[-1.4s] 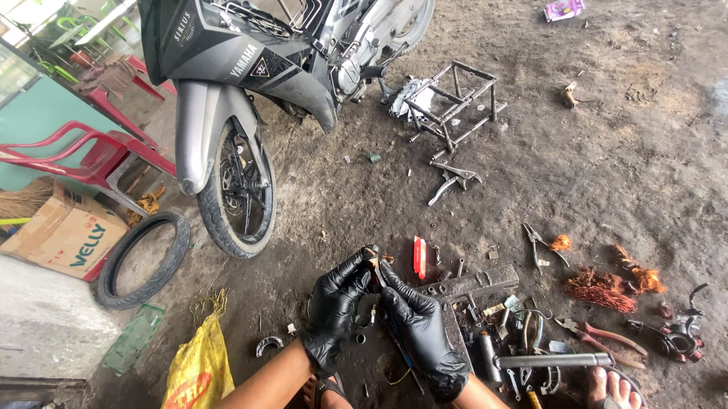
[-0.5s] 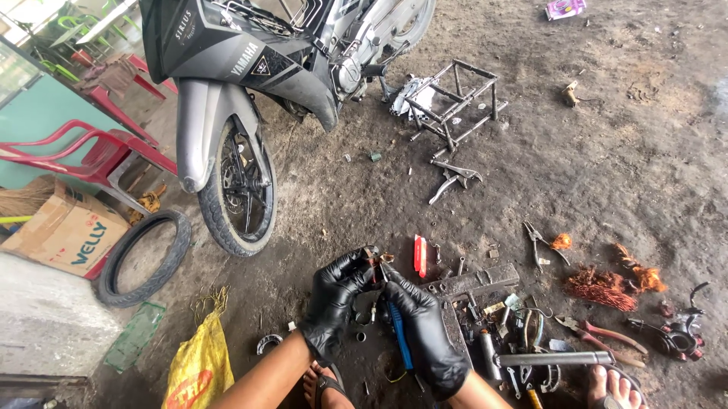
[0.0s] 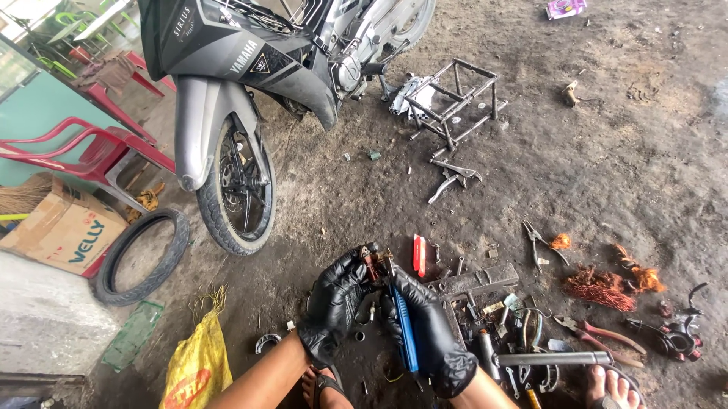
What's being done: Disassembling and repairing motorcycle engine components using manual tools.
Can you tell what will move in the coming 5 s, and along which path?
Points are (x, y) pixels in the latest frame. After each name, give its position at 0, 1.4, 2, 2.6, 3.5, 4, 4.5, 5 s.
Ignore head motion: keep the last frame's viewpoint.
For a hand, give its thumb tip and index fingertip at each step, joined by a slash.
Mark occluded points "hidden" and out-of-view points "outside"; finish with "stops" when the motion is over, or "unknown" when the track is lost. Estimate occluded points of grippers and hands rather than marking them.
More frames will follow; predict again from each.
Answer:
blue utility knife: (404, 324) (406, 329) (406, 326) (410, 321) (440, 307) (431, 329) (396, 308) (399, 321)
left hand: (361, 268)/(372, 248) (354, 261)/(361, 247) (367, 261)/(374, 248) (369, 269)/(375, 254) (355, 265)/(370, 254) (356, 266)/(363, 251) (369, 277)/(370, 260) (368, 276)/(367, 264)
right hand: (410, 284)/(392, 293) (390, 298)/(382, 269) (401, 297)/(393, 278) (404, 283)/(394, 290) (433, 253)/(426, 268) (404, 291)/(405, 271) (390, 311)/(394, 274) (393, 303)/(392, 272)

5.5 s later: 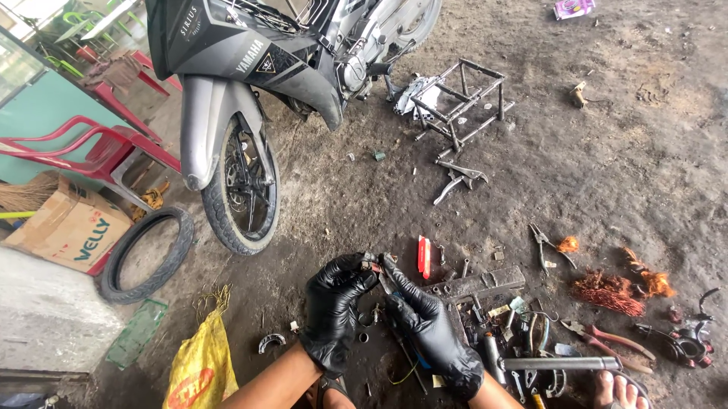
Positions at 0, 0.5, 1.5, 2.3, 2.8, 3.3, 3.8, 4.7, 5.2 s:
blue utility knife: (403, 324) (403, 325) (413, 337) (399, 316) (411, 334) (406, 335) (412, 333) (403, 339) (401, 340)
right hand: (396, 304)/(395, 274) (394, 304)/(390, 271) (405, 302)/(401, 288) (388, 312)/(384, 286) (402, 292)/(390, 287) (394, 306)/(394, 277) (411, 292)/(396, 289) (390, 308)/(388, 276) (388, 308)/(388, 276)

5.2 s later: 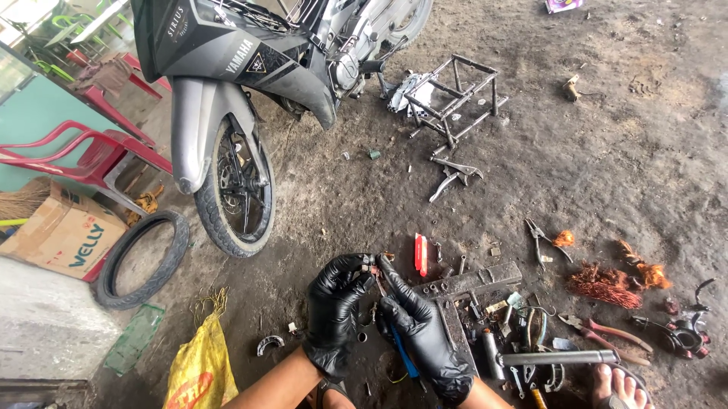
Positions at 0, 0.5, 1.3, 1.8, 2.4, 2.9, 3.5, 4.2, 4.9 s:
blue utility knife: (399, 339) (395, 339) (406, 336) (416, 328) (403, 336) (406, 339) (414, 326) (402, 339) (399, 344)
left hand: (367, 279)/(365, 261) (367, 281)/(363, 264) (368, 279)/(368, 263) (364, 273)/(367, 259) (376, 283)/(377, 275) (379, 285)/(379, 273) (362, 272)/(359, 259) (366, 272)/(364, 257) (358, 276)/(356, 262)
right hand: (385, 307)/(385, 275) (383, 306)/(383, 273) (400, 293)/(394, 283) (417, 284)/(403, 285) (400, 296)/(392, 278) (400, 295)/(392, 273) (428, 284)/(419, 270) (398, 300)/(397, 277) (390, 303)/(389, 269)

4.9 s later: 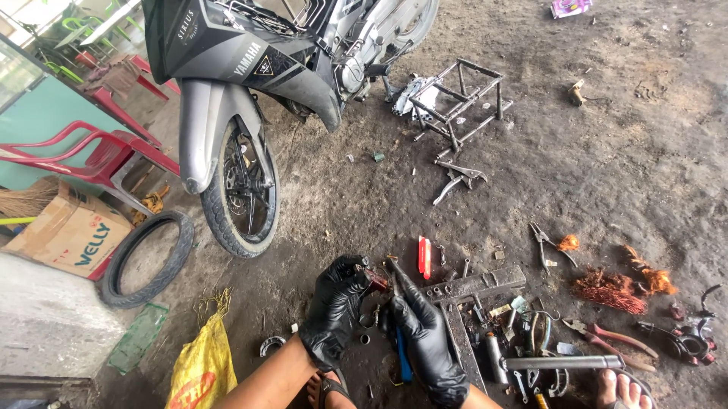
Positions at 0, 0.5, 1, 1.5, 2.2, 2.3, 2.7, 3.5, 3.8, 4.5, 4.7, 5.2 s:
small copper-wound coil: (377, 279) (392, 276) (386, 265) (430, 266) (449, 267) (449, 268) (457, 276) (472, 292) stops
blue utility knife: (402, 344) (418, 335) (423, 325) (514, 309) (604, 293) (589, 291) (598, 304) (619, 334) stops
steel hammer: (543, 362) (543, 362) (543, 362) (543, 362) (543, 362) (543, 362) (543, 362) (527, 302) (536, 303) (527, 237) (523, 232) (509, 223)
left hand: (361, 276)/(359, 263) (354, 257)/(377, 255) (378, 261)/(388, 255) (433, 271)/(436, 258) (456, 273)/(452, 259) (455, 274)/(452, 261) (454, 272)/(445, 257) (520, 338)/(521, 332) (487, 281)/(489, 277) (469, 276)/(470, 271) stops
right hand: (393, 303)/(392, 269) (413, 287)/(399, 295) (413, 274)/(403, 282) (530, 224)/(532, 218) (604, 306)/(608, 291) (593, 305)/(594, 286) (563, 314)/(569, 293) (578, 385)/(581, 391) (603, 408)/(598, 391) (565, 355)/(566, 349) (560, 349)/(561, 345) (543, 341)/(542, 336)

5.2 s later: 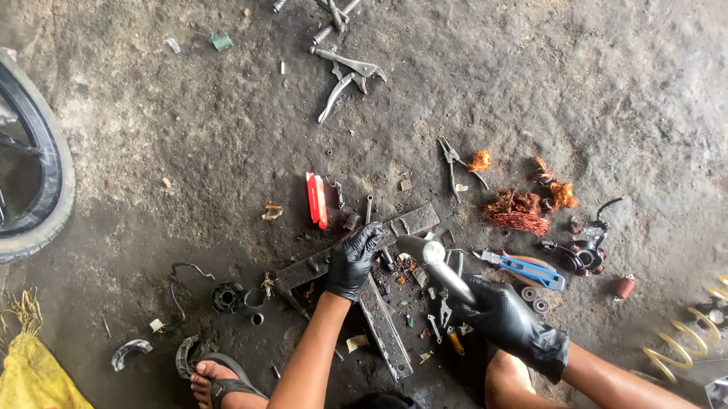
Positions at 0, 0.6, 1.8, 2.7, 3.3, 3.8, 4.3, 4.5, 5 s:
steel hammer: (444, 273) (404, 245) (389, 237) (403, 230) (401, 239) (396, 241) (396, 233) (402, 236) (402, 233)
right hand: (456, 308)/(454, 297) (426, 280)/(429, 271) (414, 274)/(411, 249) (418, 265)/(428, 260) (417, 271)/(427, 267) (413, 270)/(421, 266) (415, 265)/(420, 260) (415, 267)/(420, 254) (417, 265)/(424, 265)

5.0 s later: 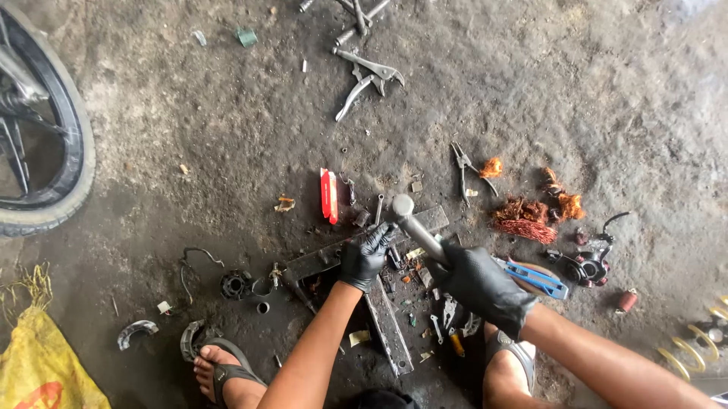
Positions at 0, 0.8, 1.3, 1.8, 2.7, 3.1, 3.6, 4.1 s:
steel hammer: (417, 229) (438, 244) (428, 245) (407, 246) (407, 237) (408, 242) (415, 249) (410, 243)
left hand: (385, 237)/(394, 229) (380, 230)/(379, 221) (379, 233)/(381, 224) stops
right hand: (428, 263)/(435, 263) (443, 280)/(448, 278) (437, 282)/(441, 282) (426, 281)/(430, 273) (422, 273)/(425, 266) (424, 280)/(427, 263) (433, 281)/(430, 277) (429, 274)/(433, 273)

